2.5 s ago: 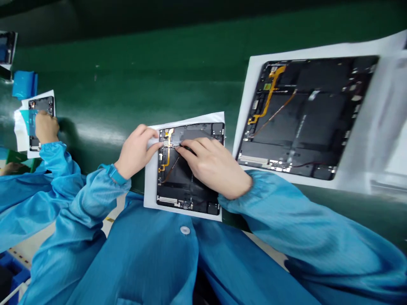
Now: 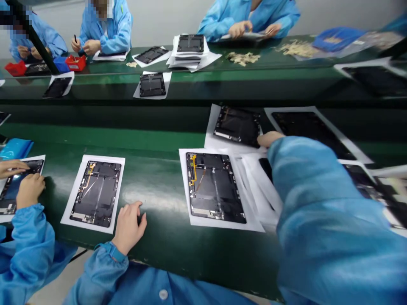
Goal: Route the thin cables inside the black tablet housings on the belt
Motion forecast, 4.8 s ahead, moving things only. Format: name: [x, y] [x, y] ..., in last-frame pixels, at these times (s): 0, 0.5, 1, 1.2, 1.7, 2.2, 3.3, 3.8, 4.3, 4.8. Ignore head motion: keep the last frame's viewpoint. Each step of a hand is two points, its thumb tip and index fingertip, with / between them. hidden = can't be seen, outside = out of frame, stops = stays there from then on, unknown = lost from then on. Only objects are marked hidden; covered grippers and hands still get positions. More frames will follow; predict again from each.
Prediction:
black tablet housing on white sheet: hidden hidden [164, 194] [168, 218] [168, 227] [168, 227] [164, 230] [166, 225] [173, 224] [173, 224]
black tablet housing on white sheet: [310, 131] [310, 131] [310, 131] hidden hidden hidden hidden [254, 115] [226, 181] [221, 183]
left hand: [141, 212]/[143, 204] [149, 195]/[157, 199] unknown

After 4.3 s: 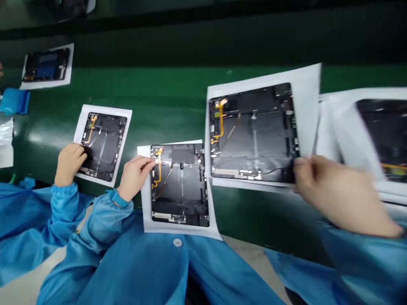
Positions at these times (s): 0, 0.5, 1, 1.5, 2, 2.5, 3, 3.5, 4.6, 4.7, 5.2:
left hand: [153, 164]/[154, 167] [155, 166]/[153, 169] [150, 169]/[147, 170] [150, 170]/[148, 173] [151, 170]/[148, 171] [151, 164]/[151, 167] [157, 162]/[156, 166] [165, 164]/[164, 167] [152, 191]/[148, 197] stops
right hand: [291, 164]/[294, 171] [162, 173]/[155, 169] [161, 167]/[155, 168] [157, 163]/[151, 166] [166, 168]/[162, 170] [172, 172]/[168, 172] [174, 169]/[170, 170] [175, 170]/[172, 172] [160, 184]/[154, 188] [159, 184]/[153, 187] [159, 181]/[152, 185]

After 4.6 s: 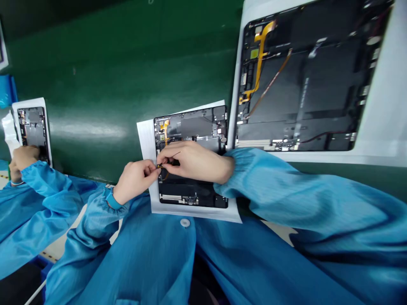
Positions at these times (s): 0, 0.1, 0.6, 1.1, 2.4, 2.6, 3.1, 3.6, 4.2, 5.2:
left hand: [157, 172]/[153, 178] [157, 171]/[153, 178] [157, 170]/[153, 177] [154, 174]/[152, 177] [155, 164]/[151, 170] [156, 159]/[150, 166] [156, 161]/[152, 164] [155, 160]/[153, 163] [153, 149]/[151, 152] [159, 140]/[161, 143]
right hand: [165, 163]/[159, 167] [165, 162]/[157, 167] [164, 159]/[156, 164] [161, 159]/[154, 163] [160, 155]/[155, 159] [160, 154]/[154, 158] [161, 152]/[154, 156] [161, 148]/[155, 152] [163, 141]/[157, 145] [178, 145]/[174, 148]

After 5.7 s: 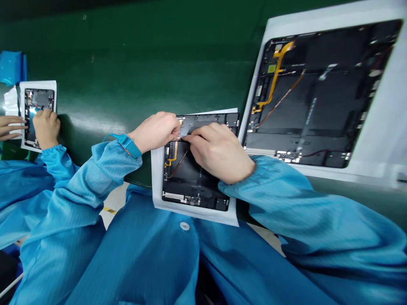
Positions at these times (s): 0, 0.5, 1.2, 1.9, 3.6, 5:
black tablet housing on white sheet: [198, 161] [199, 161] [192, 157] [196, 159] [33, 112] [33, 112]
black tablet housing on white sheet: [317, 96] [317, 96] [317, 96] [317, 96] [315, 97] [181, 160]
left hand: [171, 133]/[173, 139] [171, 137]/[173, 135] [163, 162]/[158, 163] [166, 194]/[158, 207] [261, 119]/[244, 133] [159, 152]/[154, 153]
right hand: [190, 141]/[184, 144] [188, 145]/[182, 143] [188, 143]/[178, 143] [189, 145]/[178, 138] [388, 94]/[375, 81] [220, 158]/[227, 144]

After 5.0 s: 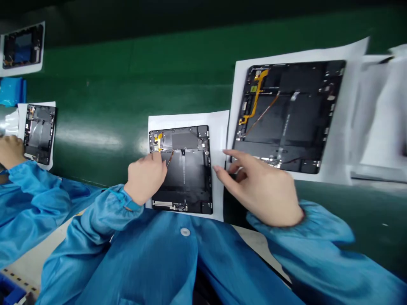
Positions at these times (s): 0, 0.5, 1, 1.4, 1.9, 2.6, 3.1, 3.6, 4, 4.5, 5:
left hand: [159, 164]/[155, 164] [140, 162]/[138, 163] [146, 156]/[146, 159] [149, 155]/[147, 156] [147, 155]/[145, 156] [151, 147]/[151, 152] [153, 148]/[152, 152] [159, 152]/[164, 152] [160, 148]/[161, 152] [163, 147]/[163, 153] [165, 145]/[165, 151]
right hand: [216, 167]/[221, 154] [154, 144]/[154, 137] [155, 146]/[151, 148] [159, 147]/[152, 152] [153, 146]/[147, 150] [170, 156]/[166, 160] [172, 156]/[168, 159] [173, 155]/[171, 157] [173, 154]/[169, 156] [177, 153]/[174, 158] [178, 153]/[176, 159]

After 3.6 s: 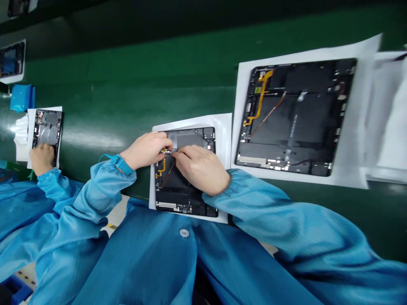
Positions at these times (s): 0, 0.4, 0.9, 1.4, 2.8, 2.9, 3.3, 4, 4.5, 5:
left hand: [163, 153]/[168, 153] [164, 150]/[165, 153] [167, 149]/[167, 154] [169, 146]/[169, 152] [157, 179]/[152, 187] [158, 179]/[152, 187] [154, 180]/[152, 184] [155, 178]/[151, 183] [155, 170]/[150, 174] [158, 169]/[151, 173]
right hand: [177, 157]/[175, 159] [177, 156]/[173, 158] [181, 155]/[179, 160] [182, 155]/[180, 161] [158, 170]/[155, 173] [158, 169]/[155, 173] [158, 167]/[155, 171] [158, 163]/[154, 166] [158, 160]/[152, 163] [158, 158]/[153, 162]

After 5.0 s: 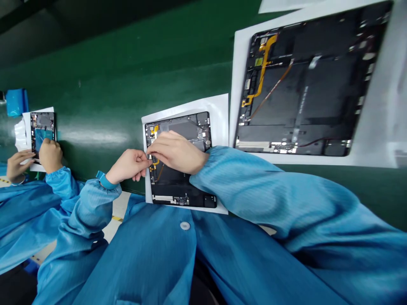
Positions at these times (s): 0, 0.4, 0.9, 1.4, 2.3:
left hand: [153, 163]/[145, 167] [150, 165]/[146, 168] [151, 156]/[148, 161] [150, 151]/[145, 155] [149, 141]/[152, 147]
right hand: [151, 152]/[147, 156] [153, 152]/[148, 156] [154, 146]/[149, 150] [154, 144]/[148, 147] [170, 145]/[172, 152]

